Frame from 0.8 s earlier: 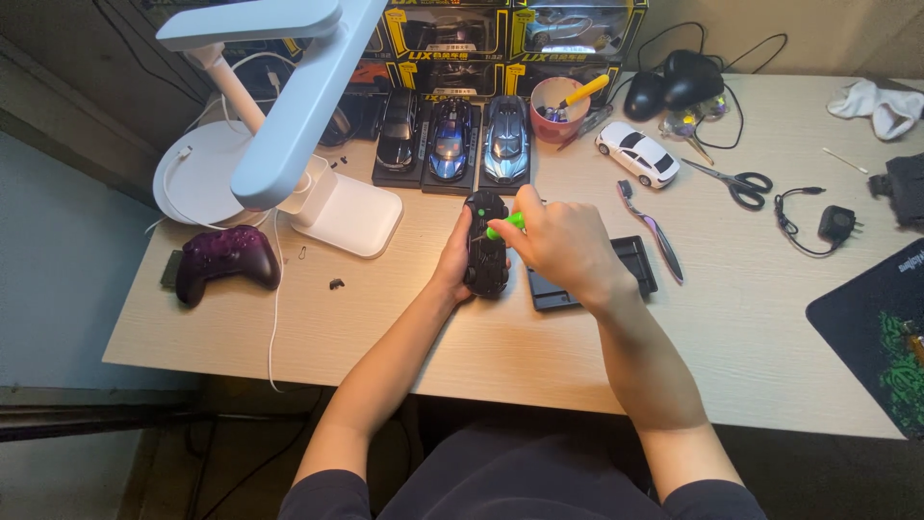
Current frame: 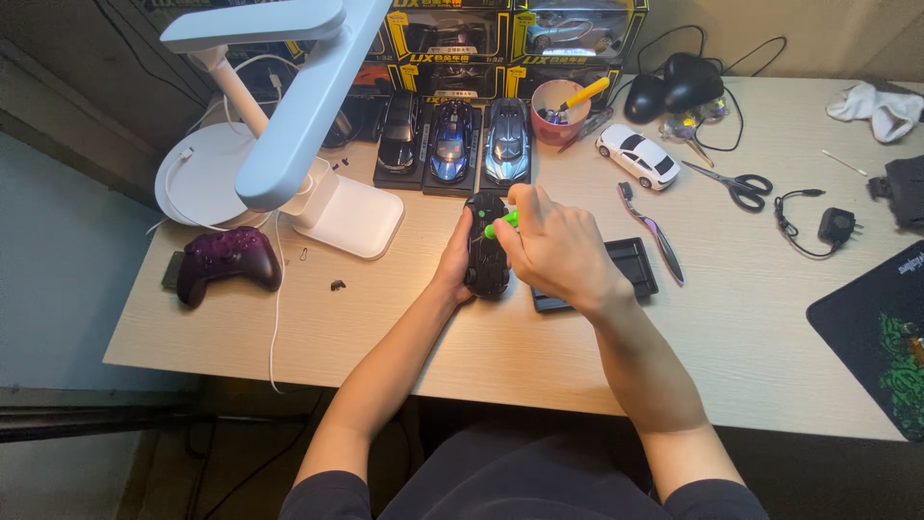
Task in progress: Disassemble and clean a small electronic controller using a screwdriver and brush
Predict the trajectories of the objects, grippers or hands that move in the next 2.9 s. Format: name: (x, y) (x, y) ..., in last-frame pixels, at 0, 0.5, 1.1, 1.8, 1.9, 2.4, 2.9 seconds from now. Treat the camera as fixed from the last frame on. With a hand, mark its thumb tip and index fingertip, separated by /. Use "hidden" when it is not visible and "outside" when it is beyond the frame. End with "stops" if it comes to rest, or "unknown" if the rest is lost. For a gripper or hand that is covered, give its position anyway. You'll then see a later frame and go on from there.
right hand: (493, 224)/(511, 207) (509, 217)/(538, 213) (511, 224)/(526, 210) (499, 221)/(527, 214) (495, 231)/(512, 204) (501, 221)/(530, 215) (497, 222)/(521, 217)

